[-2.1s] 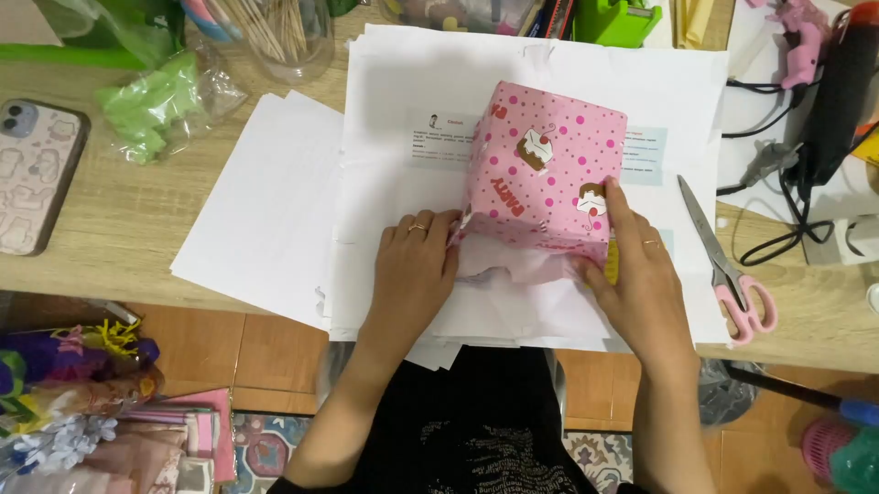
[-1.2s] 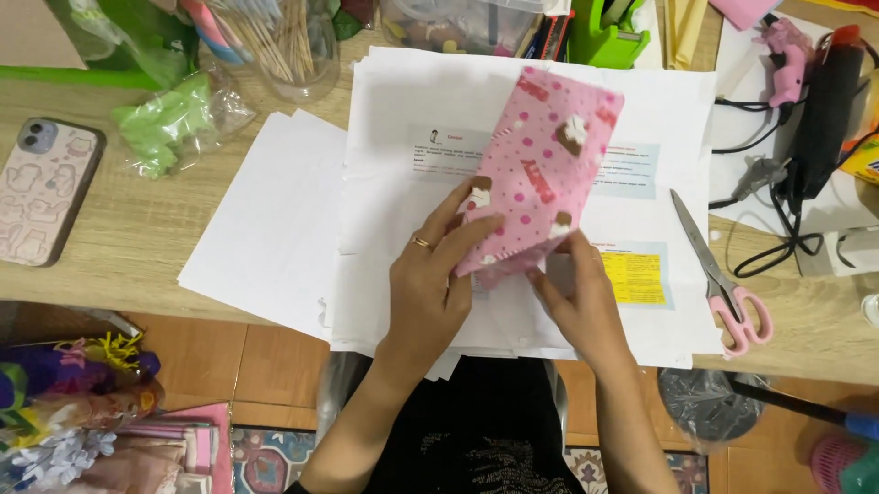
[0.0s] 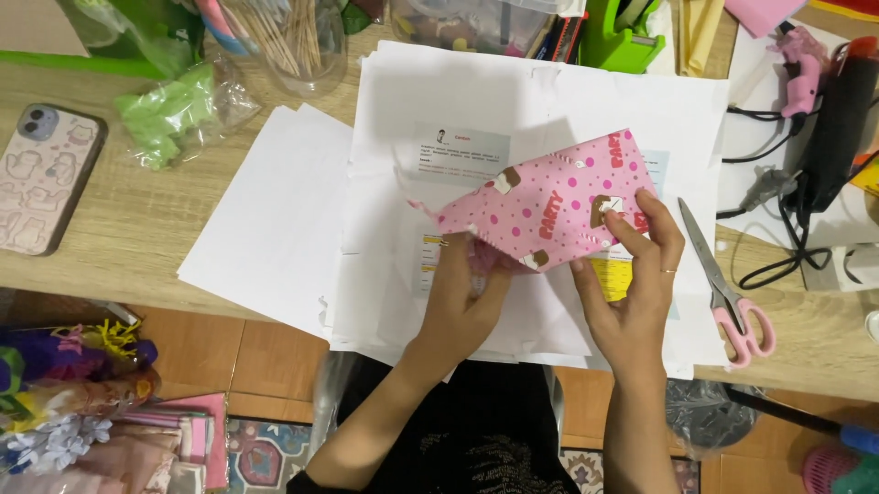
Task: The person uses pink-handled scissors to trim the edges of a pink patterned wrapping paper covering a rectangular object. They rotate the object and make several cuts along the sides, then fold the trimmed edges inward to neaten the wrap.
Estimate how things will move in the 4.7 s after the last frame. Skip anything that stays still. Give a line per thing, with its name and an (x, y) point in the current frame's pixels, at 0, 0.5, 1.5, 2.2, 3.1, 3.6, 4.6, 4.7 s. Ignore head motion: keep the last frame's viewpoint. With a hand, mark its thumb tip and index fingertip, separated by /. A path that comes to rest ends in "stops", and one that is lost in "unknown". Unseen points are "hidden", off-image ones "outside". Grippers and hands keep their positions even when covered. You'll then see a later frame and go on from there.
box in pink patterned wrapping paper: (547, 202) (546, 203) (548, 188) (541, 200) (566, 191) (562, 186) (558, 186) (555, 184)
left hand: (499, 265)/(491, 215) (492, 236)/(480, 182) (484, 232)/(466, 188) (519, 282)/(521, 283) (558, 309)/(519, 233) (594, 255)/(556, 205) (557, 277)/(536, 261) (550, 279)/(536, 257)
right hand: (578, 256)/(610, 217) (573, 255)/(606, 221) (575, 232)/(609, 200) (621, 256)/(669, 192) (596, 273)/(604, 279) (586, 278)/(595, 288) (576, 276)/(580, 274) (660, 287)/(662, 277)

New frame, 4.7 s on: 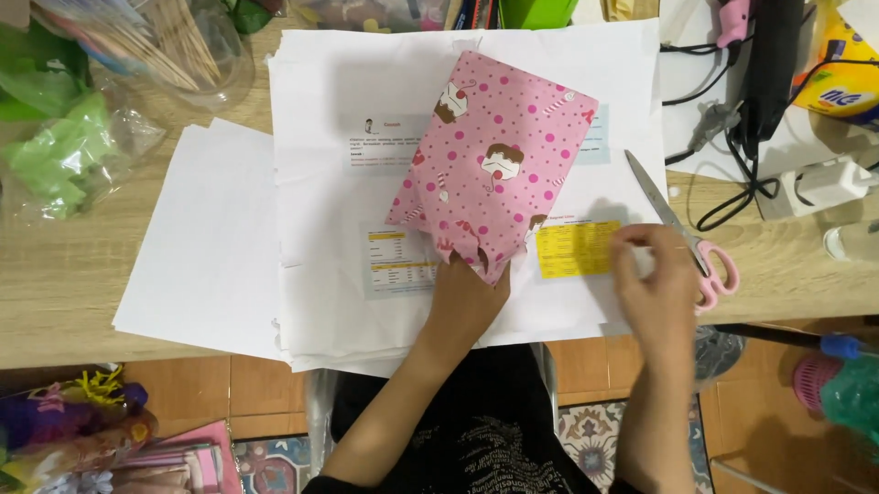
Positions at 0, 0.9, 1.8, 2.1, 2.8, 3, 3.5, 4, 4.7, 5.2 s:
box in pink patterned wrapping paper: (494, 159) (450, 149) (480, 155) (479, 163) (453, 178) (452, 183) (442, 178) (440, 175) (454, 184) (460, 186)
pink-handled scissors: (688, 240) (692, 240) (575, 362) (560, 335) (562, 312) (555, 306) (568, 292) (577, 293) (602, 311) (620, 321)
left hand: (506, 258)/(489, 237) (480, 229)/(492, 223) (546, 231)/(535, 212) (535, 244)/(542, 229) (516, 251)/(521, 236) (518, 260)/(514, 240) (507, 252)/(513, 228) (508, 251)/(511, 234) (525, 267)/(539, 248) (524, 262)/(543, 252)
right hand: (613, 248)/(614, 237) (703, 282)/(728, 249) (561, 418)/(562, 362) (535, 379)/(559, 335) (546, 352)/(576, 308) (550, 343)/(572, 308) (584, 337)/(593, 293) (598, 350)/(608, 297) (629, 371)/(637, 314) (642, 379)/(648, 331)

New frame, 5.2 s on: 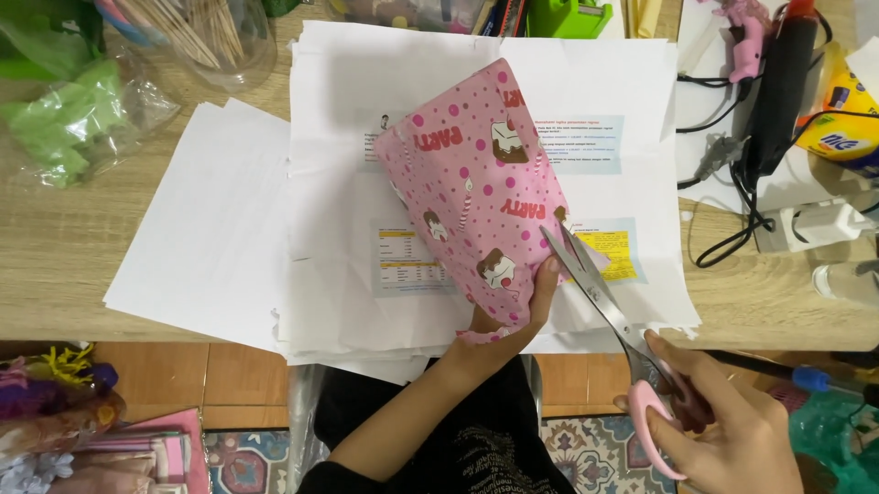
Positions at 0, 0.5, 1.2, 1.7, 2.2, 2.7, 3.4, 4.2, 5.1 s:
box in pink patterned wrapping paper: (477, 189) (471, 187) (456, 181) (458, 179) (461, 185) (473, 186) (463, 184) (463, 184) (468, 193)
pink-handled scissors: (630, 338) (609, 329) (584, 306) (595, 301) (604, 318) (614, 325) (589, 330) (567, 303) (590, 323)
left hand: (532, 271)/(555, 263) (529, 272)/(548, 259) (515, 265)/(537, 246) (521, 261)/(533, 245) (520, 266)/(534, 255) (535, 273)/(547, 264) (512, 266)/(532, 249) (524, 270)/(535, 254) (531, 277)/(541, 267)
right hand: (644, 396)/(653, 349) (614, 390)/(628, 337) (588, 364)/(610, 312) (611, 357)/(623, 309) (615, 370)/(629, 325) (633, 381)/(640, 330) (603, 381)/(610, 334) (576, 355)/(597, 308) (593, 379)/(614, 326)

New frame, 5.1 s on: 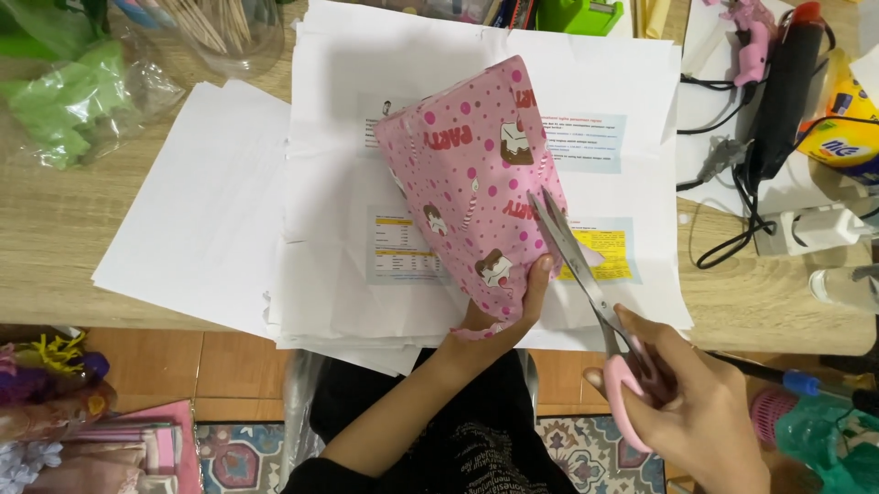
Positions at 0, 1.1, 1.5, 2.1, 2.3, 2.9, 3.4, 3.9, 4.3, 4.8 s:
box in pink patterned wrapping paper: (475, 185) (494, 186) (525, 186) (539, 186) (543, 182) (535, 172) (514, 173) (625, 195) (588, 149) (570, 110)
pink-handled scissors: (603, 313) (651, 276) stops
left hand: (535, 271)/(547, 261) (507, 278)/(558, 263) (575, 299)/(542, 265) (584, 299)/(556, 254) (584, 294)/(556, 250) (572, 276)/(539, 235) (405, 218)/(404, 219) (408, 174)/(393, 119) (599, 289)/(477, 154) (537, 241)/(512, 159)
right hand: (596, 373)/(619, 321) (567, 276)/(592, 221) (582, 244)/(602, 244) (603, 221)/(612, 219) (603, 219)/(608, 222) (594, 227)/(612, 204) (620, 293)/(641, 243) (602, 299)/(732, 206) (528, 252)/(663, 233) (540, 238)/(602, 216)

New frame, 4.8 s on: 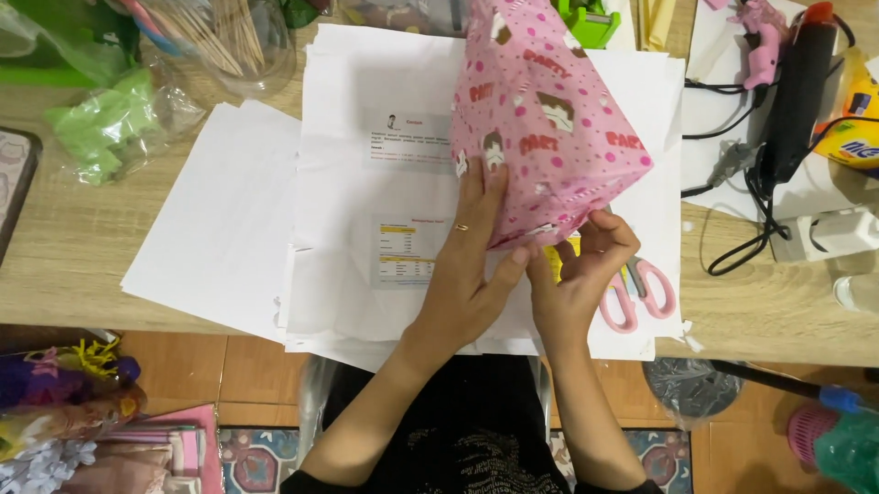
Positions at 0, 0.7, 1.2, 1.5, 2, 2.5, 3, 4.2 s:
box in pink patterned wrapping paper: (543, 121) (525, 132) (520, 134) (520, 134) (523, 139) (523, 147) (534, 150) (528, 133)
pink-handled scissors: (628, 266) (628, 266) (617, 259) (623, 264) (661, 340) (635, 308) (628, 279) (702, 315)
left hand: (524, 246)/(497, 169) (509, 274)/(497, 217) (462, 255)/(462, 223) (514, 240)/(535, 212) (522, 234)/(547, 202) (506, 233)/(540, 213) (506, 235)/(547, 221) (501, 220)/(538, 198)
right hand: (531, 244)/(592, 222) (531, 234)/(598, 200) (616, 300)/(635, 265) (619, 304)/(642, 277) (719, 405)/(715, 346) (673, 346)/(696, 323) (668, 308)/(662, 265) (820, 317)/(795, 306)

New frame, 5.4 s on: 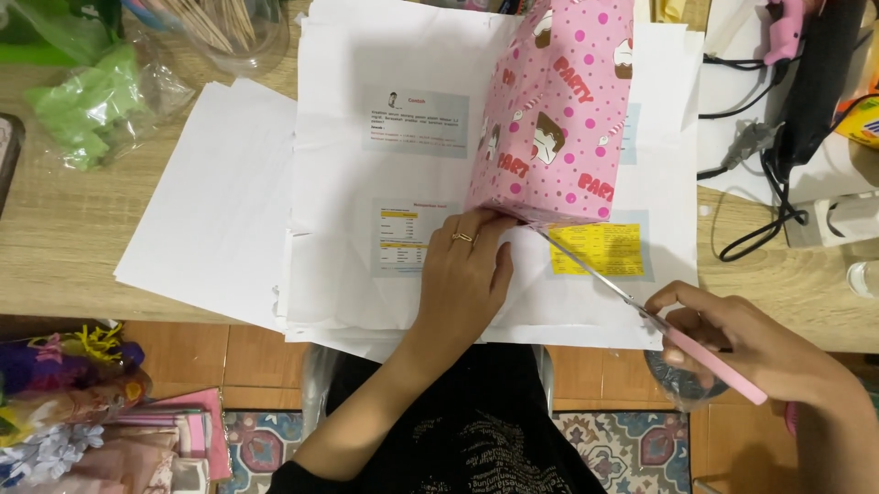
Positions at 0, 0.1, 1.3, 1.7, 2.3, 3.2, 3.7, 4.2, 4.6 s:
box in pink patterned wrapping paper: (558, 115) (559, 116) (570, 122) (572, 126) (574, 128) (576, 121) (571, 125) (549, 117) (490, 129)
pink-handled scissors: (648, 316) (649, 316) (662, 297) (659, 293) (658, 301) (656, 316) (671, 327) (605, 342) (604, 357)
left hand: (501, 245)/(508, 221) (507, 243)/(509, 225) (513, 231)/(509, 231) (511, 234)/(505, 234) (511, 235)/(505, 233) (510, 257)/(498, 255) (522, 251)/(495, 233) (509, 245)/(506, 251) (503, 246)/(497, 250)
right hand: (662, 356)/(643, 331) (660, 354)/(644, 332) (673, 323)/(677, 323) (673, 321)/(675, 317) (650, 332)/(647, 318) (669, 363)/(655, 332) (705, 366)/(680, 326) (654, 406)/(606, 375) (639, 421)/(594, 373)

